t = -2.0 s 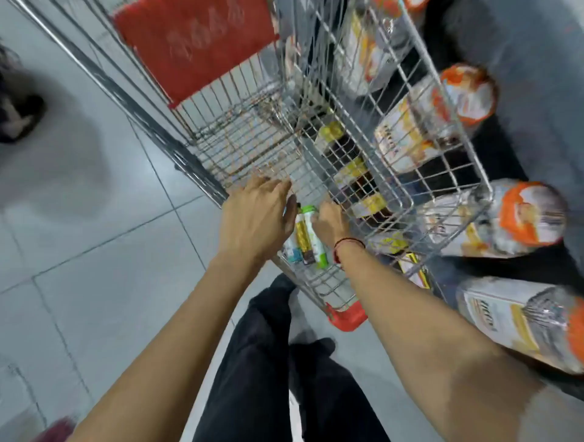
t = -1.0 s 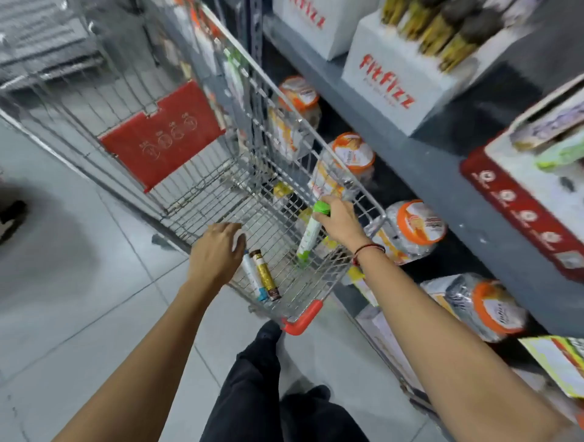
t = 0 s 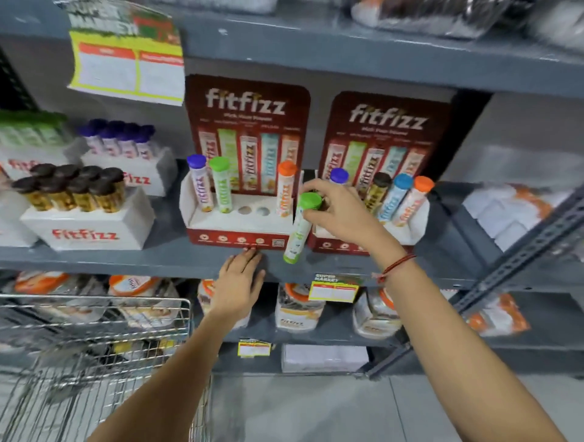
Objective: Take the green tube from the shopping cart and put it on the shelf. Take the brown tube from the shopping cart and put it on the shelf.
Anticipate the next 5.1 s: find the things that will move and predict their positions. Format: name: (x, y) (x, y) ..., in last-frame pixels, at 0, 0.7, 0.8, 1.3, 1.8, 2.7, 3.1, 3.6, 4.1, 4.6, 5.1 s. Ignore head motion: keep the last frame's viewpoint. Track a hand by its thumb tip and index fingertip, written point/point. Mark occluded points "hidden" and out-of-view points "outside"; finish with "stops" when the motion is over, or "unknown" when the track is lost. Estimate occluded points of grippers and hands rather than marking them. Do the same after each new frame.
green-capped tube: (301, 228) (335, 212) (344, 209) (358, 195) stops
brown and gold tube: outside outside outside outside outside outside outside outside outside (142, 414) (168, 292)
left hand: (261, 272)/(257, 259) (286, 272)/(286, 257) (299, 275)/(298, 258) (314, 286)/(310, 258) (312, 289)/(307, 259) (241, 275)/(242, 267) (90, 406)/(92, 396) outside outside outside (140, 351)/(131, 339)
right hand: (306, 211)/(300, 192) (332, 195)/(334, 185) (345, 193)/(344, 179) (364, 180)/(357, 160) (364, 180)/(355, 157) (344, 182)/(343, 174) (167, 297)/(167, 293) (128, 432)/(127, 431) outside (130, 401)/(115, 398) (161, 281)/(152, 257)

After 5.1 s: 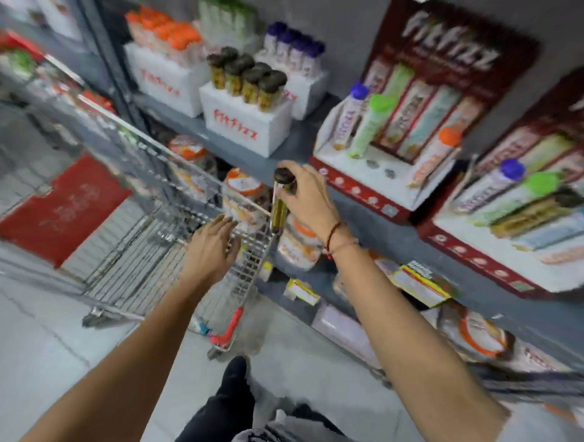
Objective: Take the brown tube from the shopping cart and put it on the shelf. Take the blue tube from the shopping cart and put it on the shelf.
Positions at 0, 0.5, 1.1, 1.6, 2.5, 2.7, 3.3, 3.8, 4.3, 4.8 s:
brown and gold tube: (280, 201) (407, 189) (420, 176) (414, 164) (394, 132) (395, 133) (385, 140) stops
left hand: (238, 237)/(234, 224) (353, 227)/(348, 211) (354, 228)/(349, 210) (353, 228)/(351, 210) (345, 229)/(354, 204) (341, 227)/(351, 204) (339, 226)/(348, 202) (275, 206)/(278, 190) (152, 265)/(148, 252) (141, 277)/(139, 277)
right hand: (280, 189)/(281, 166) (418, 166)/(430, 146) (443, 157)/(436, 142) (435, 134)/(439, 121) (416, 120)/(409, 96) (422, 119)/(410, 97) (404, 128)/(393, 105) (373, 138)/(368, 127) (206, 250)/(203, 248) (180, 302)/(184, 294)

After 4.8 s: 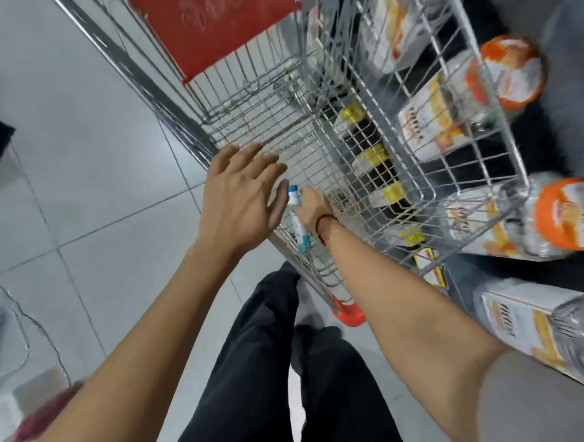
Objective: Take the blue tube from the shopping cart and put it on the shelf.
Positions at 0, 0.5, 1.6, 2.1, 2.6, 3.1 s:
blue-capped tube: (298, 219) (301, 220) outside outside outside outside
left hand: (285, 176)/(279, 168) (284, 177)/(279, 175) outside outside outside outside
right hand: (294, 205)/(301, 195) (292, 194)/(293, 186) unknown

